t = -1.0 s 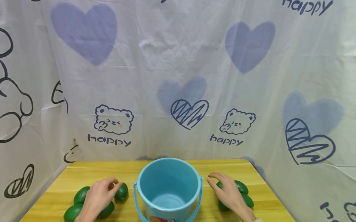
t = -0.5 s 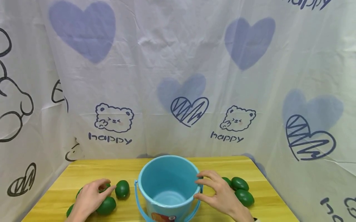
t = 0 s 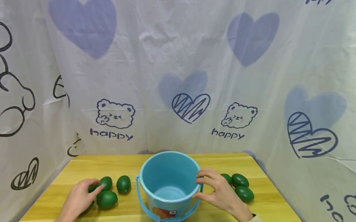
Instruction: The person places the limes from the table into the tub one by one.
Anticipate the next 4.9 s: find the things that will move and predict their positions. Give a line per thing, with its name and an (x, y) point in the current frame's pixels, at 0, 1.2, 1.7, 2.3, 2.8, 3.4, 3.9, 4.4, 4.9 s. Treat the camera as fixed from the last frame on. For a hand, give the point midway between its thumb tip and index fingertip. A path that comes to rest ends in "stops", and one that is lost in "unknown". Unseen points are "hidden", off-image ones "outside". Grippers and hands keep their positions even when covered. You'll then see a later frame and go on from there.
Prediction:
green lime: (86, 208) (83, 206) (82, 205) (80, 195) (86, 187) (102, 178) (115, 171) (127, 168) (140, 167)
left hand: (106, 181) (91, 197) (91, 196) (91, 189) (99, 178) (115, 170) (122, 163) (133, 160) (143, 161)

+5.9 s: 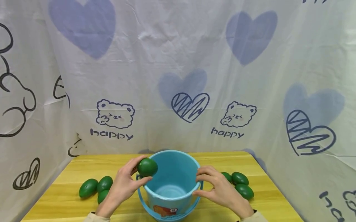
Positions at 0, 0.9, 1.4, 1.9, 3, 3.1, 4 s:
green lime: (147, 168) (149, 169) (175, 192) stops
left hand: (151, 164) (152, 164) (152, 166) (148, 165) (125, 164) (123, 164) (109, 169)

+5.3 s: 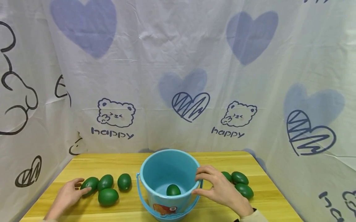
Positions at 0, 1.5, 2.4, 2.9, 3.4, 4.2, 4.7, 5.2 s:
green lime: (89, 187) (83, 179) (87, 174) (95, 170) (104, 165) (121, 161) (131, 163) (142, 164)
left hand: (93, 180) (92, 172) (99, 166) (108, 161) (116, 156) (131, 155) (138, 158) (146, 160)

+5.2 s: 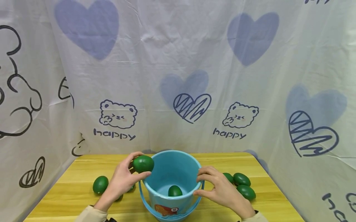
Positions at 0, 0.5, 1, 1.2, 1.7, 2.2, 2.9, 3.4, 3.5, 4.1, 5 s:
green lime: (144, 164) (148, 166) (173, 187) stops
left hand: (148, 161) (153, 163) (154, 164) (154, 164) (151, 162) (146, 162) (129, 166) (117, 169) (114, 169) (103, 175) (107, 176)

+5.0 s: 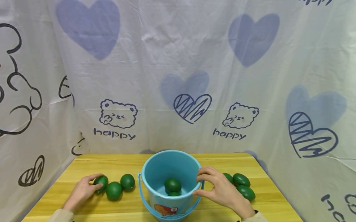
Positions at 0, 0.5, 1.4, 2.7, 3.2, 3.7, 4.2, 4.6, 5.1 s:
green lime: (100, 184) (99, 182) (92, 181) (101, 175) (111, 167) (122, 162) (138, 163) (144, 167) (148, 167)
left hand: (107, 175) (107, 176) (103, 177) (111, 169) (119, 161) (130, 157) (143, 161) (148, 164) (151, 164)

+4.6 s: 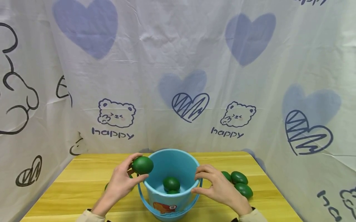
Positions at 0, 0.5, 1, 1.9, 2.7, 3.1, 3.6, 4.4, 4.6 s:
green lime: (142, 165) (146, 166) (160, 189) stops
green lime: (107, 187) (107, 187) (107, 187) (107, 187) (107, 187) (107, 187) (117, 186) (110, 179) (110, 177)
left hand: (147, 162) (149, 163) (149, 162) (139, 162) (121, 170) (117, 175) (118, 181) (116, 178) (116, 175)

